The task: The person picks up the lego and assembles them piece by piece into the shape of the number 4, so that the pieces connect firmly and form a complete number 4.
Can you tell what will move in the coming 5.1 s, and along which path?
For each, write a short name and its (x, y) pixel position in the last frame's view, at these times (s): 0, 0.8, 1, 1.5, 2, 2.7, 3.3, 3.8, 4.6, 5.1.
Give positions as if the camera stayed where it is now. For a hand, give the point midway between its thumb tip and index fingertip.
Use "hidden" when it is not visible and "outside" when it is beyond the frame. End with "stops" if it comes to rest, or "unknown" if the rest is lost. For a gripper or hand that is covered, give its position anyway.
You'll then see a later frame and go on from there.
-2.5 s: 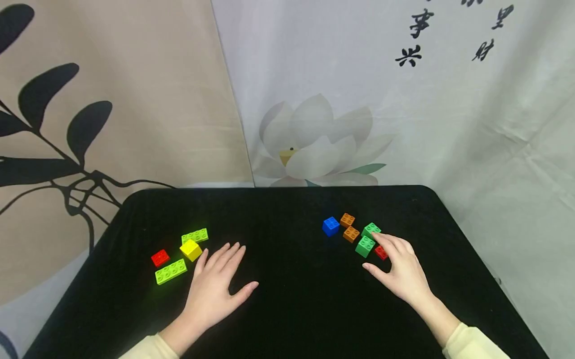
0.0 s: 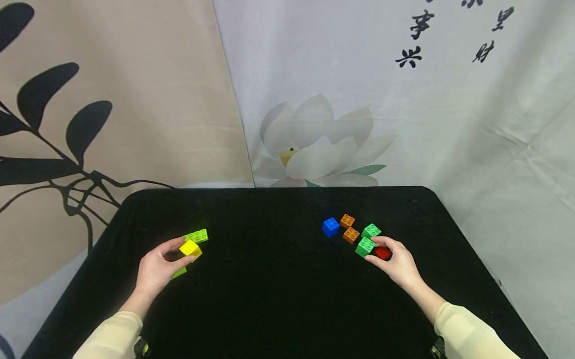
yellow square brick: (190, 250) (189, 250) (189, 249) (212, 244) (243, 246) (265, 249) (275, 245) (287, 241) (292, 243) (293, 243)
green square brick: (365, 247) (365, 247) (364, 247) (338, 253) (312, 253) (296, 254) (292, 252) (292, 255) stops
left hand: (184, 247) (182, 248) (182, 247) (205, 243) (236, 244) (258, 248) (269, 244) (282, 239) (287, 239) (288, 240)
right hand: (364, 247) (364, 247) (363, 248) (336, 252) (310, 252) (295, 252) stops

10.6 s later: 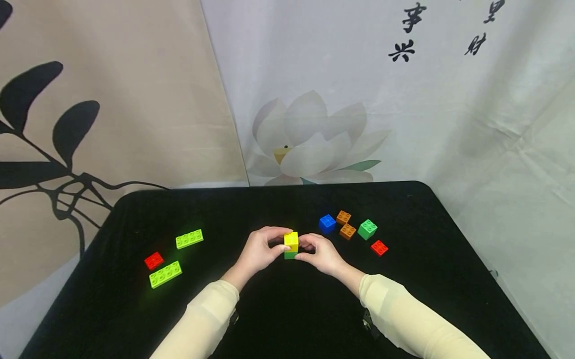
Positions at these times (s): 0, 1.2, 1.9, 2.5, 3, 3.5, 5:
left hand: (285, 240) (261, 236) (210, 224) (190, 228) (190, 232) stops

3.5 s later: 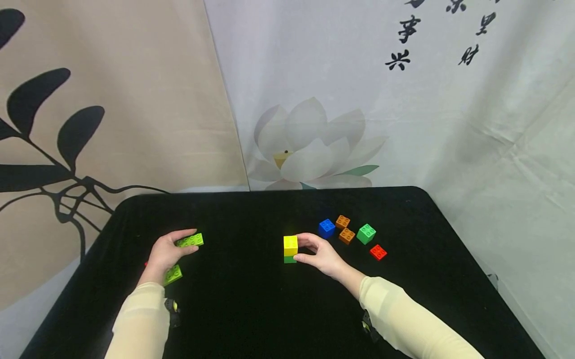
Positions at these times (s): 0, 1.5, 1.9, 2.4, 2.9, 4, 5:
long lime green brick: (190, 240) (191, 240) (203, 237) (225, 236) (252, 238) (281, 237) (284, 239)
left hand: (192, 238) (193, 238) (203, 235) (225, 234) (254, 237) (282, 237) (286, 238)

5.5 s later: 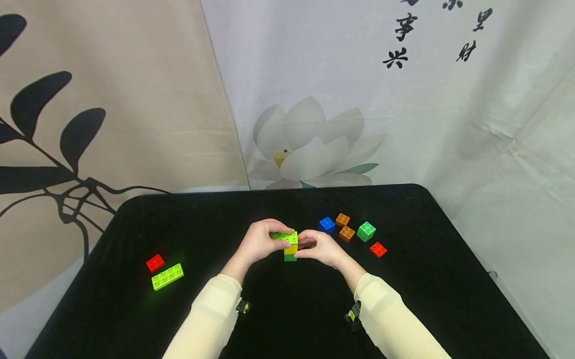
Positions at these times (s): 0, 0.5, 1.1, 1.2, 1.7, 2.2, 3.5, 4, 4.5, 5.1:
left hand: (286, 238) (286, 237) (287, 238) (287, 238) (287, 236) (276, 234) (179, 255) (172, 266) (171, 273) (170, 274)

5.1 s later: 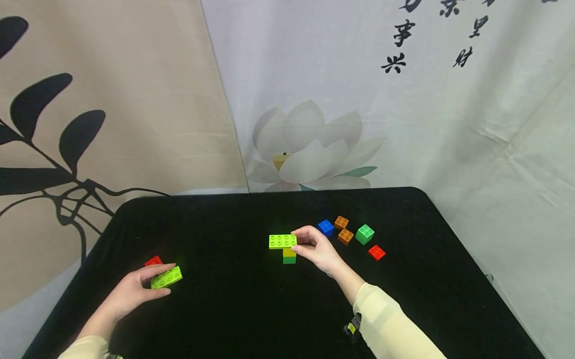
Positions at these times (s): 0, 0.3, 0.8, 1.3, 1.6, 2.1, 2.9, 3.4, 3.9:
long lime green brick: (166, 278) (167, 279) (166, 280) (166, 278) (173, 272) (203, 263) (248, 243) (266, 239) hidden
left hand: (168, 277) (168, 277) (169, 277) (169, 275) (175, 270) (203, 261) (248, 242) (267, 237) unknown

